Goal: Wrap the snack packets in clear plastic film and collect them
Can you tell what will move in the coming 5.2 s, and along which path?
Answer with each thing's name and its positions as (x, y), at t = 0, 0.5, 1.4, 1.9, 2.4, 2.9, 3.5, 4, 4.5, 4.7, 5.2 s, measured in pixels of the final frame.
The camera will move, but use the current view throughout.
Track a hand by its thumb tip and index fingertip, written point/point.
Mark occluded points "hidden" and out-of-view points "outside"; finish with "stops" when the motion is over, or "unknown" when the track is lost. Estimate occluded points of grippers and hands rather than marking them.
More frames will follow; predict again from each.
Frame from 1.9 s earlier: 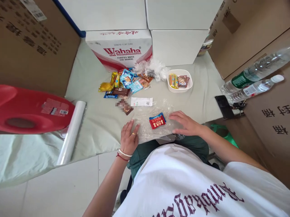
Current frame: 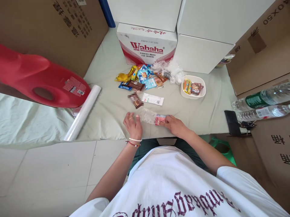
red and blue snack packets: (160, 120) (166, 122) (156, 121) (159, 114) (193, 90) (193, 83) (194, 82) stops
clear plastic film sheet: (154, 118) (166, 120) (156, 120) (159, 114) (192, 90) (192, 83) (194, 82) stops
clear plastic film sheet: hidden hidden hidden hidden hidden hidden (177, 74) (168, 116) (171, 125) (172, 129) (171, 126)
left hand: (139, 117)/(137, 113) (167, 125)/(169, 120) (164, 133)/(167, 128) (141, 128)/(145, 126) (144, 125)/(147, 121) (143, 125)/(147, 121) (143, 126)/(147, 121) (160, 114)/(164, 114) (159, 111)/(161, 119) (163, 112)/(163, 123) (168, 123)/(166, 126)

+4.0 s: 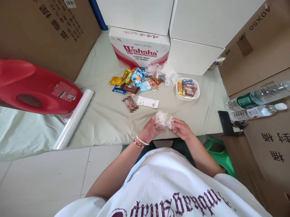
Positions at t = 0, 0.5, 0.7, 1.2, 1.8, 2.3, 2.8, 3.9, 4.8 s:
clear plastic film sheet: (164, 119) (166, 127) (167, 132) (166, 129) (158, 123) (153, 123) (153, 124) (157, 123) (161, 123)
left hand: (155, 117)/(160, 117) (154, 114)/(157, 122) (158, 115)/(159, 126) (163, 126)/(161, 129) (146, 115)/(149, 120) (134, 112)/(138, 119) (138, 116)/(139, 121) (136, 110)/(137, 114) (150, 127)/(143, 114)
right hand: (172, 123)/(171, 121) (180, 127)/(179, 126) (176, 126)/(175, 120) (170, 114)/(170, 118) (164, 119)/(163, 121) (168, 122)/(168, 121) (161, 111)/(161, 111) (175, 106)/(175, 108) (178, 117)/(179, 114)

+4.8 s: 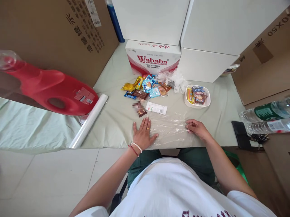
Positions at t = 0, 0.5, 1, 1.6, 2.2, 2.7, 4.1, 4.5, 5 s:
clear plastic film sheet: (169, 130) (166, 131) (166, 131) (166, 131) (166, 131) (166, 131) (166, 131) (165, 133) (165, 125)
light blue snack packets: (154, 92) (154, 92) (153, 88) (155, 89) (154, 87) (164, 99) (166, 127) stops
left hand: (157, 134)/(151, 120) (157, 135)/(151, 121) (156, 134)/(151, 121) (156, 133)/(151, 121) (156, 134)/(152, 122) (156, 135)/(152, 121) (153, 137)/(150, 122) (147, 148)/(154, 138) (145, 122)/(144, 120)
right hand: (186, 125)/(187, 122) (161, 97)/(158, 94) (151, 89)/(153, 90) (155, 92)/(158, 87) (156, 88)/(150, 84) (164, 99)/(162, 95) (169, 137)/(168, 127) (184, 147)/(178, 144) (185, 120)/(183, 116)

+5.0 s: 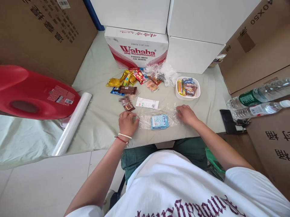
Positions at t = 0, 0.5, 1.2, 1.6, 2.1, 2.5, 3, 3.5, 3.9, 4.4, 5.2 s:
clear plastic film sheet: (158, 119) (159, 121) (157, 123) (166, 122) (164, 122) (153, 122) (162, 113) (188, 90) (191, 93) stops
light blue snack packets: (159, 121) (161, 122) (157, 123) (162, 121) (160, 121) (153, 122) (162, 113) (188, 90) (191, 93) stops
left hand: (137, 118)/(136, 117) (152, 129)/(159, 123) (141, 118)/(137, 117) (159, 123)/(160, 121) (164, 132)/(166, 121) (159, 139)/(162, 135) (143, 131)/(146, 128) stops
right hand: (177, 112)/(176, 108) (159, 114)/(157, 112) (165, 128)/(156, 126) (165, 130)/(157, 127) (176, 123)/(176, 119) (154, 121)/(155, 120) (164, 119)/(161, 115) (196, 92)/(195, 88) (212, 104)/(216, 100) (221, 121)/(232, 120) unknown

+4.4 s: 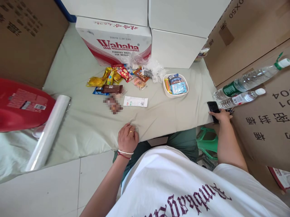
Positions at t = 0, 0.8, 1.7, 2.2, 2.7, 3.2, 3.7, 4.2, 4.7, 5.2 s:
clear plastic film sheet: hidden hidden (151, 77) (152, 124) (154, 128) (156, 128) (164, 129) (158, 123) (152, 122) (162, 124)
left hand: (134, 131)/(136, 127) (134, 130)/(135, 126) (152, 86)/(152, 87) (144, 130)/(147, 128) (150, 125)/(147, 121) (146, 120)/(146, 122) (147, 119)/(144, 125) (149, 121)/(144, 125) (135, 117)/(134, 119) (149, 114)/(152, 118)

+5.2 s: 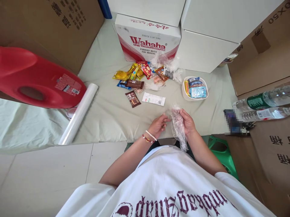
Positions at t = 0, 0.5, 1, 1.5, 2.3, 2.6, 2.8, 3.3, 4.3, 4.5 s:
clear plastic film sheet: (178, 125) (182, 125) (181, 121) (171, 100) (166, 120) (162, 121) (164, 120) (164, 119) (162, 121) (162, 121)
pink and orange snack packet: (158, 81) (158, 81) (158, 81) (158, 81) (158, 81) (158, 81) (158, 81) (158, 81) (160, 81) (165, 85)
left hand: (167, 113)/(168, 118) (169, 112)/(167, 115) (172, 115)/(168, 105) (154, 105)/(157, 95) (148, 122)/(148, 119) (153, 124)/(147, 113) (152, 124)/(145, 112) (145, 117)/(146, 109) (152, 123)/(146, 110) (152, 123)/(146, 110)
right hand: (179, 111)/(180, 114) (185, 115)/(186, 117) (194, 112)/(186, 112) (186, 98)/(187, 97) (189, 113)/(186, 110) (172, 107)/(171, 107) (183, 105)/(183, 109) (164, 137)/(157, 132) (161, 83)/(161, 82) (167, 85)/(166, 86)

